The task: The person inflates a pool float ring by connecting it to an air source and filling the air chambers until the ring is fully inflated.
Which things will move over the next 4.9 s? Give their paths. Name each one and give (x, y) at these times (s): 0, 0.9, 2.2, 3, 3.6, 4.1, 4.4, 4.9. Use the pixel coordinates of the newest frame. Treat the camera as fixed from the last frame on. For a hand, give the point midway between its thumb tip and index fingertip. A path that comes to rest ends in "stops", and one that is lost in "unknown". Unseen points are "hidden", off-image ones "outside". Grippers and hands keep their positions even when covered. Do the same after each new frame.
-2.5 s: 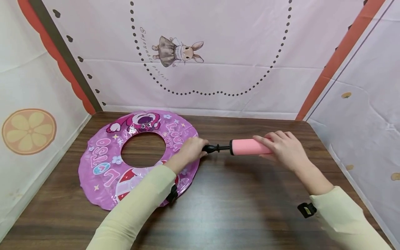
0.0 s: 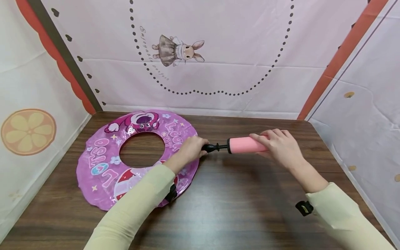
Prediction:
pink hand air pump: (242, 145) (234, 146) (233, 147) (272, 144) (234, 147) (255, 146) (267, 142) (233, 148)
right hand: (253, 145) (240, 145) (240, 147) (287, 145) (240, 146) (269, 144) (282, 141) (240, 149)

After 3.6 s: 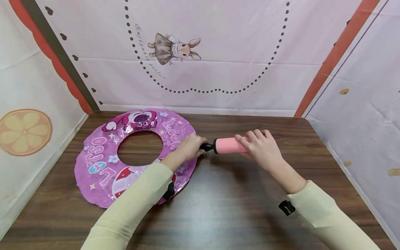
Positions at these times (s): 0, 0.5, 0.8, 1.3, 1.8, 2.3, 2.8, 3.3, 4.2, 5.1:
pink hand air pump: (231, 145) (251, 143) (264, 140) (230, 146) (249, 144) (241, 146) (232, 145) (265, 138) (234, 146) (232, 144)
right hand: (237, 144) (266, 142) (278, 139) (237, 146) (262, 145) (250, 145) (239, 144) (279, 137) (243, 146) (239, 141)

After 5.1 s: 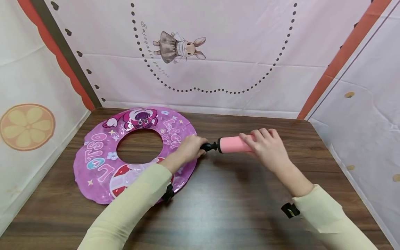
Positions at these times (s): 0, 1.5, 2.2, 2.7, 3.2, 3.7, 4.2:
pink hand air pump: (235, 144) (232, 145) (266, 141) (237, 144) (237, 146) (270, 141) (233, 146)
right hand: (243, 142) (239, 143) (282, 142) (247, 143) (246, 146) (285, 141) (241, 145)

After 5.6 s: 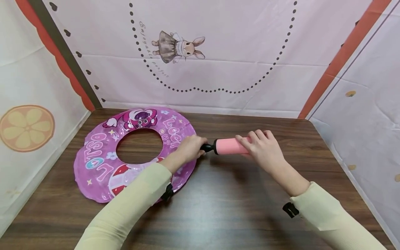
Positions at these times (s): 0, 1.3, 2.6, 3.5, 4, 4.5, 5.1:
pink hand air pump: (231, 146) (231, 143) (235, 142) (270, 136) (234, 142) (251, 142) (242, 143)
right hand: (239, 144) (239, 141) (244, 138) (286, 137) (243, 140) (265, 142) (253, 142)

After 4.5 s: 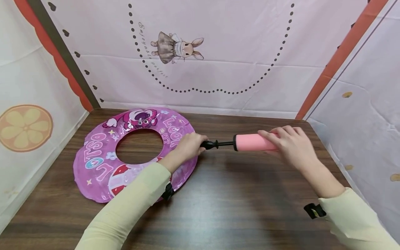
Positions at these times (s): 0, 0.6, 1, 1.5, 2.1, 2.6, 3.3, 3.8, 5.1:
pink hand air pump: (249, 142) (240, 143) (234, 144) (268, 141) (231, 144) (253, 146) (232, 146) (252, 143) (257, 142)
right hand: (263, 142) (252, 142) (242, 144) (280, 144) (239, 144) (266, 147) (239, 144) (266, 144) (268, 141)

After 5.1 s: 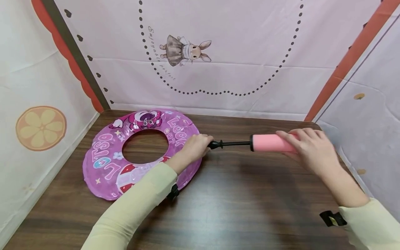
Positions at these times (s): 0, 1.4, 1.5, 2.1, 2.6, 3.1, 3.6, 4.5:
pink hand air pump: (264, 143) (275, 141) (272, 141) (239, 145) (263, 145) (250, 148) (237, 146) (247, 148)
right hand: (276, 142) (291, 144) (289, 143) (247, 144) (275, 146) (261, 147) (245, 146) (260, 147)

